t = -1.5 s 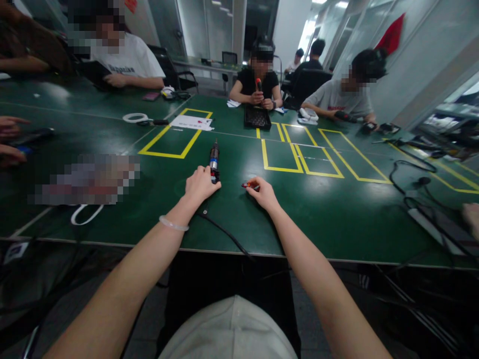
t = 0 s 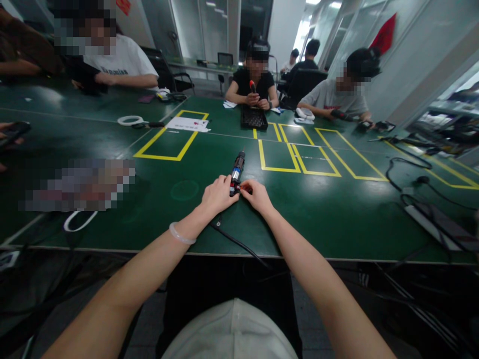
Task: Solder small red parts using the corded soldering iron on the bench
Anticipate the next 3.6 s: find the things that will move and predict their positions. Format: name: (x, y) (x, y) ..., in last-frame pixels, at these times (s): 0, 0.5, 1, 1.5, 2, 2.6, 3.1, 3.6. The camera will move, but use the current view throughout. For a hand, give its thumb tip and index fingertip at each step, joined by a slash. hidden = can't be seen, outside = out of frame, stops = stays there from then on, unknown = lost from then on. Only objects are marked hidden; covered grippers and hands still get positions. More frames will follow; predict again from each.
black corded tool with blue label: (237, 174) (236, 173) (236, 171) (234, 171) (207, 162) (178, 155) (174, 153) (176, 148)
left hand: (238, 193)/(232, 180) (241, 191)/(232, 181) (239, 188)/(231, 180) (234, 188)/(227, 175) (211, 176)/(202, 167) (184, 170)/(172, 163) (178, 172)/(169, 161) (187, 162)/(185, 161)

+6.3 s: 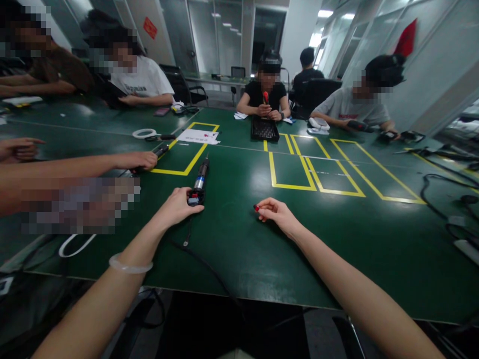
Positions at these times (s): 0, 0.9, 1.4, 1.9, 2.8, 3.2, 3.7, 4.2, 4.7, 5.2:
black corded tool with blue label: hidden (250, 193) (253, 191) (253, 186) (245, 186) (246, 188) (249, 185) (236, 180) (209, 171) (185, 167)
right hand: (257, 212)/(258, 208) (258, 219)/(257, 216) (261, 217)/(256, 217) (263, 218)/(255, 216) (261, 218)/(256, 214) (260, 217)/(255, 214) (262, 211)/(259, 208) (261, 202)/(261, 201) stops

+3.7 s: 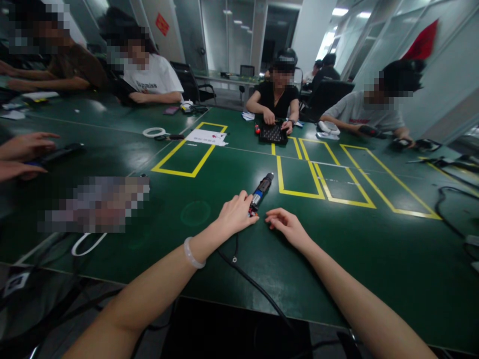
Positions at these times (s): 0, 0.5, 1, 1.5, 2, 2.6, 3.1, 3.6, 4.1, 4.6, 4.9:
black corded tool with blue label: (260, 193) (246, 187) (219, 176) (194, 171) (194, 168) (194, 169) (194, 169) (193, 173) stops
small red part: hidden hidden hidden hidden hidden hidden hidden (252, 212) (259, 221) (261, 220) (262, 219)
left hand: (257, 217)/(253, 200) (246, 206)/(239, 192) (220, 192)/(212, 181) (196, 186)/(187, 175) (193, 187)/(190, 182) (192, 187)/(189, 181) (191, 181)/(189, 177) (254, 207)/(256, 208) (264, 220)/(260, 215) (263, 224)/(260, 219) (235, 193)/(232, 186)
right hand: (271, 220)/(267, 216) (270, 211)/(269, 208) (272, 212)/(269, 211) (272, 213)/(269, 212) (271, 214)/(268, 214) (271, 214)/(268, 214) (271, 215)/(267, 214) (268, 216)/(265, 214) (260, 227)/(262, 222) (261, 224)/(263, 220) (263, 223)/(262, 215)

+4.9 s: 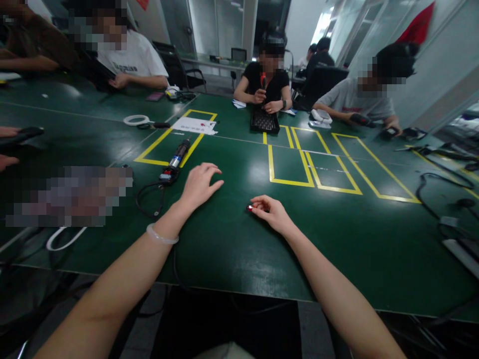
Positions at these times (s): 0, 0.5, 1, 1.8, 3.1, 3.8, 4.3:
black corded tool with blue label: (175, 162) (176, 160) (182, 161) (228, 177) (240, 185) stops
left hand: (222, 183)/(220, 176) (183, 178)/(168, 170) (191, 179)/(176, 172) (233, 200)/(223, 190) (246, 214)/(236, 197) (246, 214)/(237, 197) (242, 212)/(238, 193)

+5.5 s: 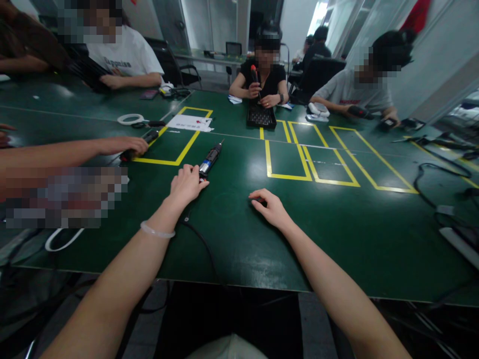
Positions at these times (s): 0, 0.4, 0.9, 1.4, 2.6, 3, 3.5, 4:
black corded tool with blue label: (208, 163) (182, 158) (182, 157) (180, 161) (180, 161) (180, 161) (185, 162) (188, 163)
small red part: hidden hidden hidden (230, 190) (246, 203) stops
left hand: (208, 181)/(199, 170) (187, 173)/(175, 164) (184, 175)/(177, 171) (231, 184)/(235, 181) (246, 205)/(246, 204) (246, 204)/(245, 202) unknown

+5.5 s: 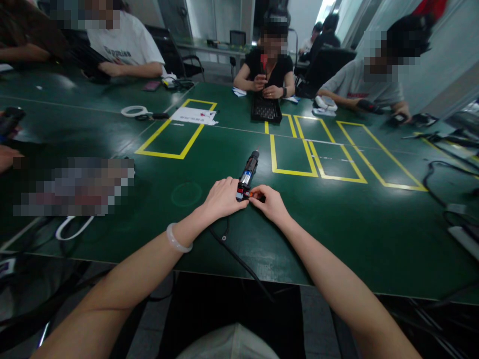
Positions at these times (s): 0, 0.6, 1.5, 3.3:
black corded tool with blue label: (247, 177) (247, 176) (198, 154) (179, 155)
left hand: (246, 200)/(238, 188) (250, 198)/(237, 187) (201, 171)/(187, 163) (96, 215)/(46, 205)

